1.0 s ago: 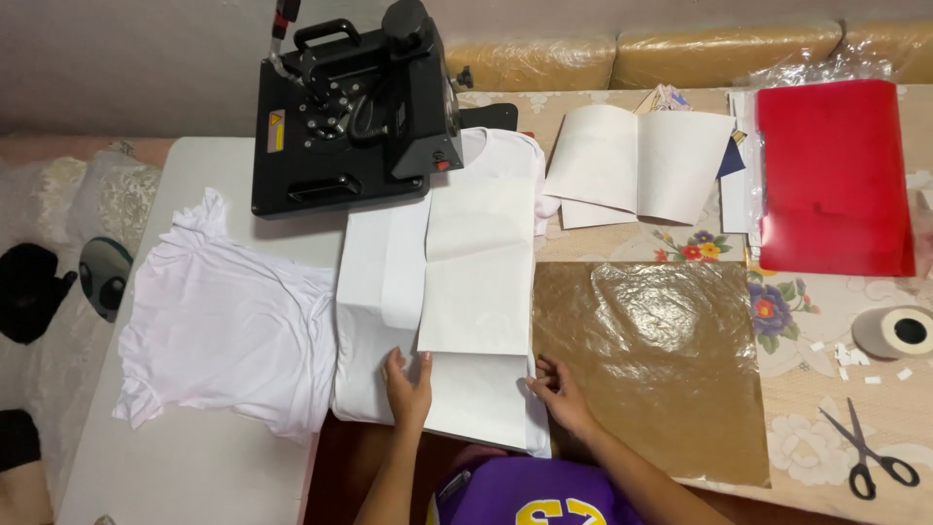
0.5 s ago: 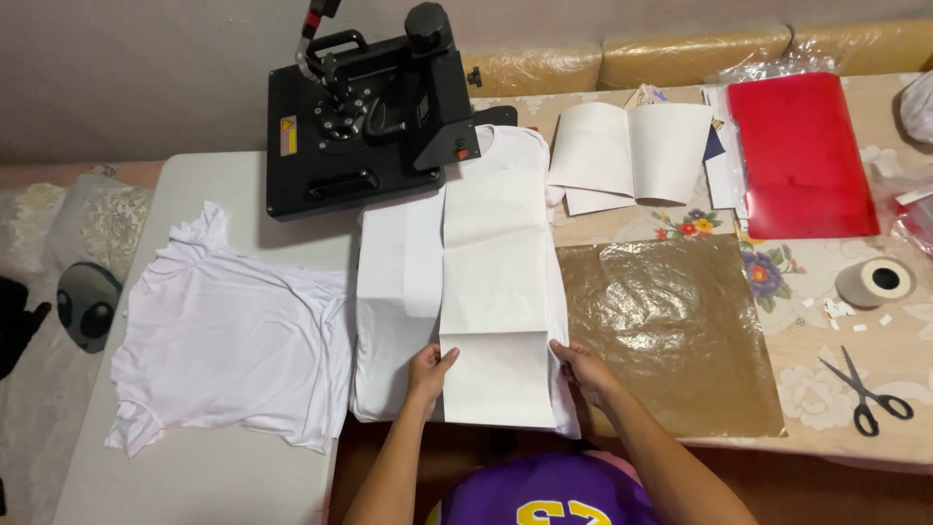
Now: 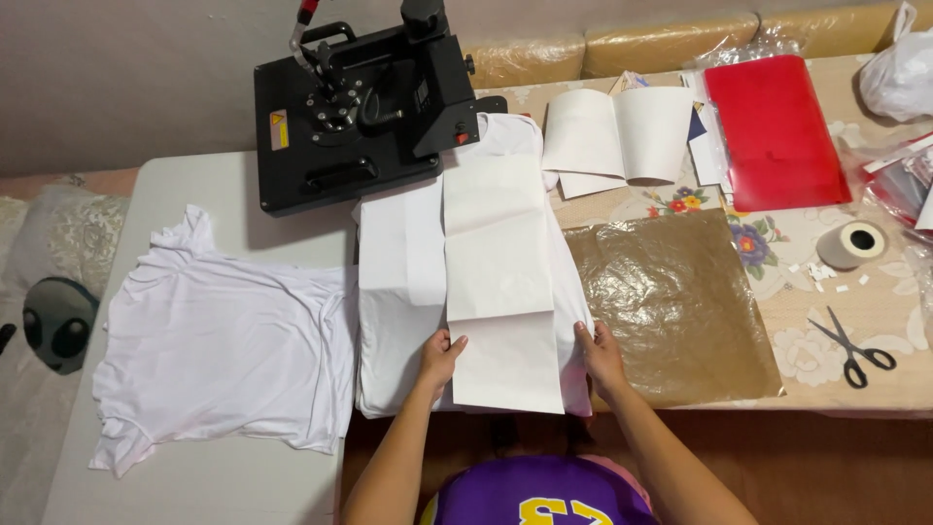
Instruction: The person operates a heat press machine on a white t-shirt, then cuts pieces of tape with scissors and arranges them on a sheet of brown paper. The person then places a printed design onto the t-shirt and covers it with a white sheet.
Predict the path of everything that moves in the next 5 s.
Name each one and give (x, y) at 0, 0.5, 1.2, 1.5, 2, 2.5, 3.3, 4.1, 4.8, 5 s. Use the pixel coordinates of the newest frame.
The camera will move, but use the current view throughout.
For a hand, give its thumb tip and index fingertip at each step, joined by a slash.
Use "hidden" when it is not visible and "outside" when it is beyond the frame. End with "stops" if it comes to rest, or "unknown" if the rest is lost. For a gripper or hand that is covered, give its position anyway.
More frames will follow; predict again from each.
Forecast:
left hand: (464, 337)/(459, 338) (480, 375)/(463, 369) (489, 395)/(462, 383) (483, 393)/(462, 386) (487, 399)/(461, 396) (486, 407)/(463, 401) (489, 409)/(494, 405) (490, 415)/(518, 414) (507, 422)/(522, 411) (509, 422)/(511, 419)
right hand: (580, 320)/(577, 328) (546, 368)/(557, 363) (546, 393)/(560, 378) (555, 380)/(562, 381) (552, 406)/(565, 411) (571, 399)/(567, 405) (558, 416)/(559, 406) (564, 426)/(559, 439) (571, 434)/(559, 426) (575, 431)/(565, 429)

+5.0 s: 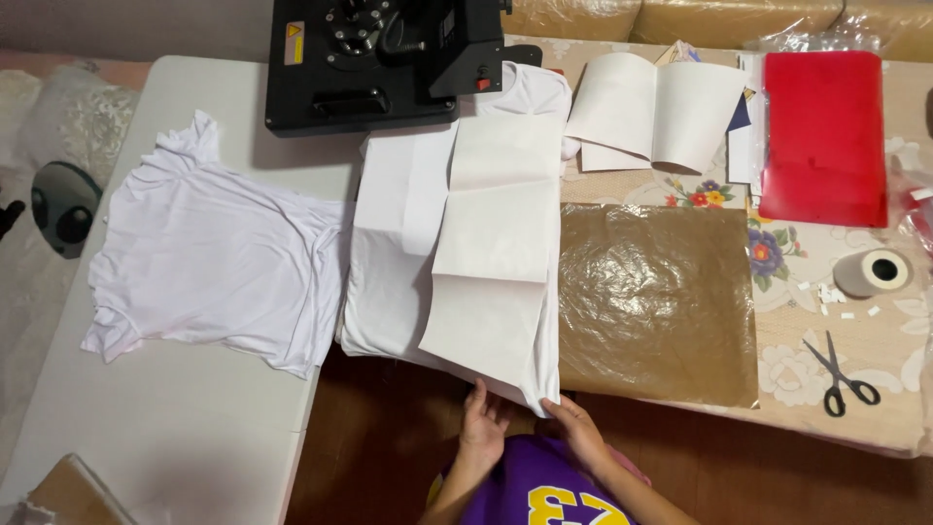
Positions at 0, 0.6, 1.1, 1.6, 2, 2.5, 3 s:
left hand: (480, 381)/(485, 379) (457, 348)/(413, 361) (463, 350)/(435, 343) (468, 351)/(433, 356) (465, 349)/(440, 370) (474, 342)/(461, 350) (469, 351)/(441, 353)
right hand: (543, 402)/(534, 399) (559, 392)/(558, 399) (520, 352)/(544, 334) (508, 378)/(489, 365) (516, 387)/(493, 370) (517, 388)/(489, 367) (533, 376)/(574, 359)

